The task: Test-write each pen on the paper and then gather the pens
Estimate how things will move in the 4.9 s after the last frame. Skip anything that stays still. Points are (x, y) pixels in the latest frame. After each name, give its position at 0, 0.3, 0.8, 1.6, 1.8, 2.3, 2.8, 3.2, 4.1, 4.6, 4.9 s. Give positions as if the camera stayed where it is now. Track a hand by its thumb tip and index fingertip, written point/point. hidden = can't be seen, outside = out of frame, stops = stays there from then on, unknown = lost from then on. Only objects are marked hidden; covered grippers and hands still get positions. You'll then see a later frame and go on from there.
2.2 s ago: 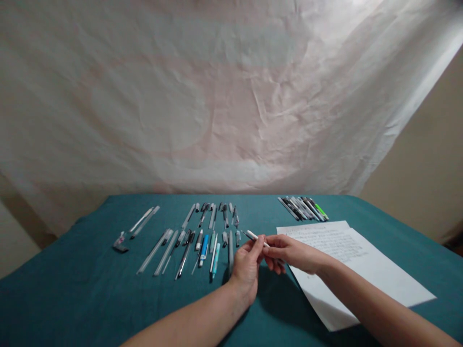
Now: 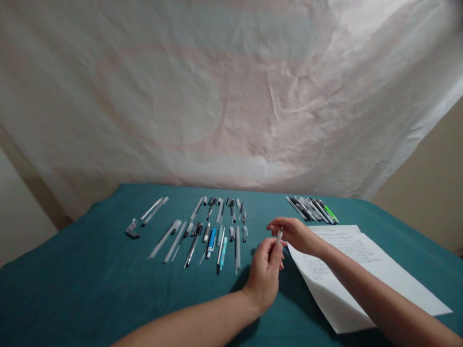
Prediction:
right hand: (272, 229)/(269, 234) (249, 239)/(243, 242) (263, 253)/(267, 255) (294, 222)/(288, 214) (292, 223)/(286, 213) (287, 231)/(280, 218) (285, 232)/(276, 222) (284, 230)/(276, 232) (283, 227)/(272, 226) stops

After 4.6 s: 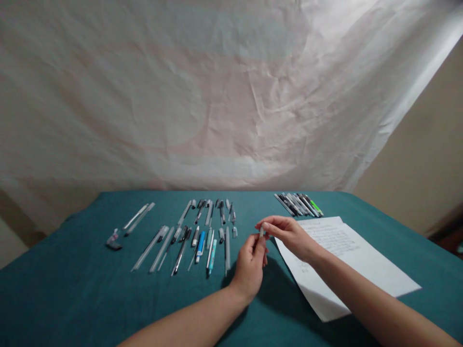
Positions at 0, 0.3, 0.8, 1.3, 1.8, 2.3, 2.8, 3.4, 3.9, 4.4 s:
pale blue-grey pen: (260, 237) (259, 237) (260, 237) (260, 236) (280, 245) (338, 256) (343, 260) (343, 260) (330, 248) (240, 236)
short translucent pen cap: (234, 231) (234, 231) (234, 231) (234, 231) (234, 231) (234, 231) (234, 231) (234, 231) (234, 231) (245, 232)
left hand: (264, 239)/(270, 242) (263, 238)/(270, 240) (263, 237)/(270, 239) (263, 238)/(270, 241) (276, 247)/(285, 253) (310, 302)/(317, 285) (313, 310)/(316, 291) (314, 308)/(317, 290) (312, 315)/(314, 294) (307, 318)/(304, 294)
right hand: (266, 227)/(259, 228) (266, 225)/(256, 228) (264, 227)/(258, 229) (264, 225)/(258, 230) (283, 247)/(271, 237) (317, 257)/(314, 264) (321, 260)/(327, 268) (322, 261)/(328, 269) (304, 241)/(296, 241) (236, 240)/(231, 228)

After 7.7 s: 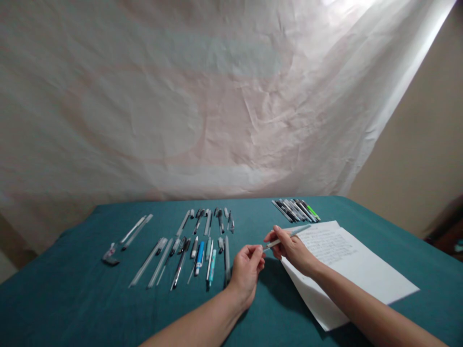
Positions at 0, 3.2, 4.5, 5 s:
pale blue-grey pen: (287, 237) hidden (278, 212) (278, 212)
clear pen barrel with black clicker: (231, 221) (231, 221) (248, 240) hidden
left hand: (262, 247)/(263, 250) (259, 246)/(259, 245) (253, 247)/(255, 249) (252, 247)/(251, 246)
right hand: (276, 228)/(266, 242) (274, 280)/(276, 289) (249, 240)/(248, 246) (256, 241)/(249, 239)

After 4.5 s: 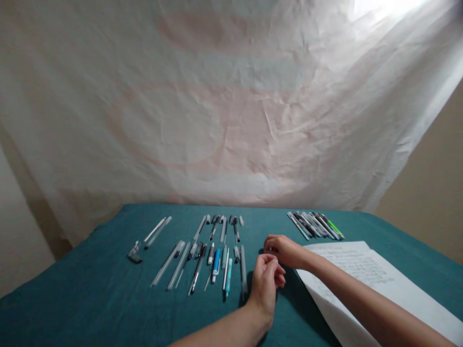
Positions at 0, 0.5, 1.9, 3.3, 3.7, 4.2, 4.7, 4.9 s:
clear pen barrel with black clicker: (267, 252) hidden (286, 265) (295, 265) stops
thin black ink refill: hidden hidden (284, 240) (306, 229) (301, 241) stops
left hand: (275, 260)/(276, 262) (273, 260)/(272, 258) (294, 266)/(294, 265) (296, 268)/(299, 266) stops
right hand: (268, 252)/(267, 258) (275, 254)/(268, 251) (286, 263)/(279, 259) (316, 222)/(311, 223) (308, 230)/(303, 233) (303, 236)/(298, 237) (301, 239)/(297, 245) (303, 235)/(293, 233)

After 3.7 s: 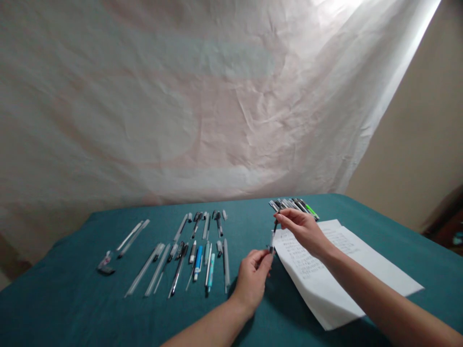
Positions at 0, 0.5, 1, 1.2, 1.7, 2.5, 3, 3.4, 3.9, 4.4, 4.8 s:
clear pen barrel with black clicker: (270, 253) (270, 253) (271, 253) (272, 253) (273, 255) (273, 256) (267, 258) (261, 252) stops
thin black ink refill: (275, 228) (273, 232) (272, 231) (273, 231) (274, 234) (276, 236) (268, 236) (258, 232) stops
left hand: (272, 256)/(277, 252) (272, 255)/(278, 252) (272, 255)/(277, 251) (273, 255)/(278, 252) (272, 254)/(281, 262) (272, 254)/(281, 254) (267, 253)/(271, 249) (259, 252)/(263, 248) stops
right hand: (280, 217)/(276, 220) (275, 224)/(273, 225) (274, 227)/(272, 233) (275, 222)/(268, 222) (275, 225)/(272, 227) (277, 225)/(277, 232) (276, 218)/(269, 224) (232, 218)/(228, 216) (231, 216)/(221, 216) (229, 218)/(230, 222) (230, 218)/(229, 221)

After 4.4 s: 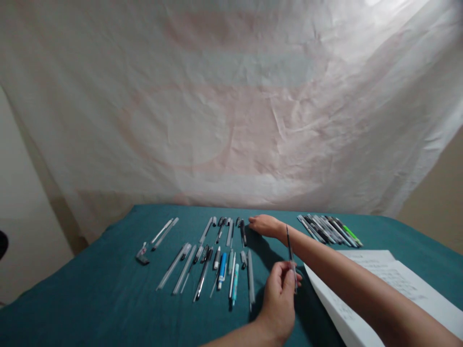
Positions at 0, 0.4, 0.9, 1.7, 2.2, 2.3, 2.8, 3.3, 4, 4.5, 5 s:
clear pen barrel with black clicker: (294, 275) (294, 274) (298, 275) (286, 264) (281, 260) (288, 261) (307, 277) (307, 278) (298, 271) (302, 275) (306, 277)
thin black ink refill: (290, 248) (290, 248) (296, 252) (276, 244) (276, 241) (286, 243) (314, 259) (314, 260) (300, 249) (307, 255) (314, 256)
frosted pen grip section: hidden hidden hidden (299, 278) (315, 292) (315, 292) (315, 292) (315, 292) (308, 278) (343, 229) (349, 229)
left hand: (291, 270)/(296, 268) (293, 272)/(296, 268) (297, 277)/(301, 271) (290, 269)/(287, 261) (287, 266)/(284, 255) (293, 268)/(290, 258) (313, 283)/(311, 271) (313, 283)/(311, 271) (303, 276)/(300, 263) (308, 279)/(306, 267) (312, 282)/(310, 270)
right hand: (256, 227)/(256, 231) (256, 227)/(255, 230) (280, 257)/(279, 258) (300, 280)/(289, 272) (305, 264)/(301, 260) (315, 249)/(312, 245) (341, 236)/(337, 227) (332, 242)/(327, 233) (307, 286)/(303, 273) (341, 232)/(333, 229) (349, 231)/(339, 226)

